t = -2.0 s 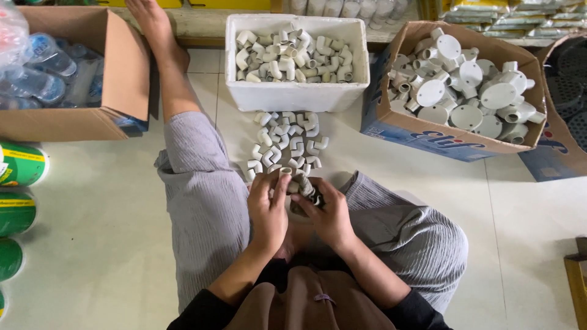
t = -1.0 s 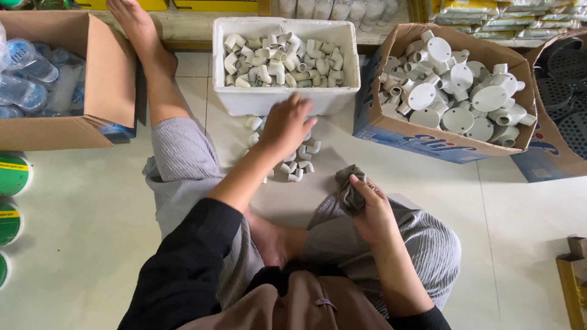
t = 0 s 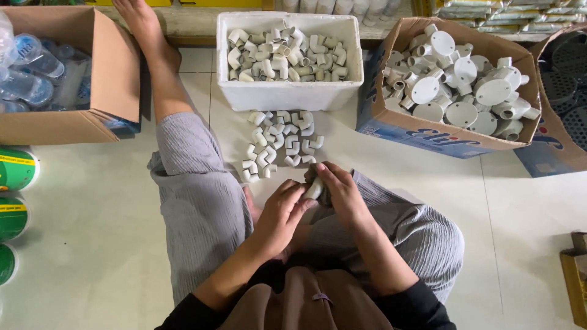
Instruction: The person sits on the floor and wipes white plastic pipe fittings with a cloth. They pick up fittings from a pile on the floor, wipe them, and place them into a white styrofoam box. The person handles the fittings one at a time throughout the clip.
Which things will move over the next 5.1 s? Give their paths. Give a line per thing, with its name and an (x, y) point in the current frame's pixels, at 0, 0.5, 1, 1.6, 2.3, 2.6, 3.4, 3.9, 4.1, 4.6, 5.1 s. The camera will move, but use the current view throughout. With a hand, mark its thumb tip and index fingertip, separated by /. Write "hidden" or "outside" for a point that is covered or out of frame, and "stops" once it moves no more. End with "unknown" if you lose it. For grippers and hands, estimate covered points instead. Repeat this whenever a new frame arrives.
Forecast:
gray wiping cloth: (316, 178) (294, 180) (314, 188) (314, 192) (322, 174) (297, 183) (292, 195) (296, 209) (298, 201) (327, 195) (321, 194)
white plastic elbow fitting: (314, 189) (283, 172) (298, 186) (294, 184) (309, 186) (300, 186) (281, 187) (283, 182) (284, 181) hidden hidden
left hand: (314, 199)/(313, 193) (273, 177)/(291, 186) (295, 192)/(297, 188) (294, 191)/(292, 173) (306, 201)/(309, 197) (284, 185)/(286, 177) (287, 186)/(288, 176) (280, 179)/(290, 173) (280, 172)/(256, 182) (314, 91)/(305, 94) (287, 144)/(280, 132)
right hand: (313, 165)/(309, 162) (304, 197)/(291, 183) (299, 191)/(297, 177) (294, 205)/(302, 185) (322, 174)/(320, 177) (297, 192)/(298, 173) (292, 201)/(290, 186) (295, 187)/(287, 209) (294, 180)/(295, 201) (324, 205)/(330, 190) (319, 202)/(320, 188)

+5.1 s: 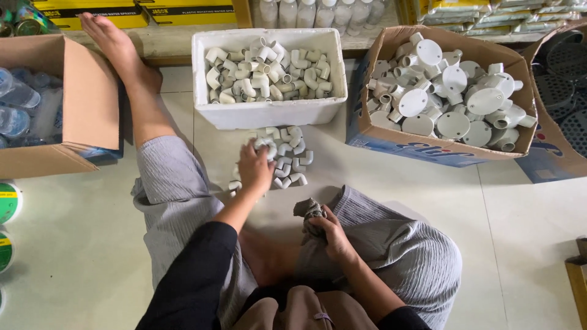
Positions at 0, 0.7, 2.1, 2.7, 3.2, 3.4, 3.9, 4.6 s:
gray wiping cloth: (310, 215) (298, 208) (265, 279) (290, 268) (289, 249) (282, 262) (297, 248) (289, 251)
white plastic elbow fitting: (266, 145) (286, 200) hidden (273, 259) (266, 239) (261, 238) hidden hidden
left hand: (273, 162)/(265, 150) (291, 206)/(278, 202) (253, 240)/(275, 247) (281, 269)/(265, 258) (268, 255)/(268, 245) (257, 249)/(265, 239) (283, 252)/(277, 242) (268, 224)/(281, 244)
right hand: (308, 224)/(309, 208) (304, 212)/(301, 199) (261, 279)/(249, 255) (295, 244)/(281, 234) (277, 255)/(283, 240) (269, 267)/(282, 260) (296, 232)/(295, 229) (278, 266)/(277, 246)

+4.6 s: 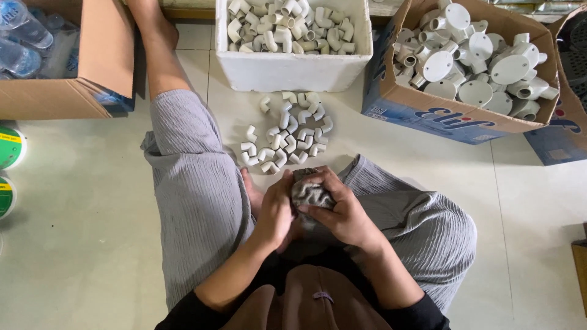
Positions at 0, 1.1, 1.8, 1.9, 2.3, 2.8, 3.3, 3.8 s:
gray wiping cloth: (312, 192) (343, 163) (339, 159) (336, 156) (330, 167) (312, 185) (313, 189) (321, 186)
white plastic elbow fitting: hidden hidden (308, 133) (314, 149) (318, 175) hidden hidden hidden
left hand: (288, 171)/(299, 194) (330, 87)/(321, 83) (312, 131)/(306, 130) (312, 142)/(309, 141) (320, 188)/(321, 169) (297, 174)/(304, 180) (296, 190)/(293, 187) (317, 202)/(308, 197)
right hand: (300, 207)/(300, 186) (356, 154)/(346, 154) (350, 155)/(346, 144) (346, 162)/(341, 147) (333, 164)/(338, 143) (308, 189)/(316, 177) (305, 191)/(305, 175) (325, 172)/(324, 183)

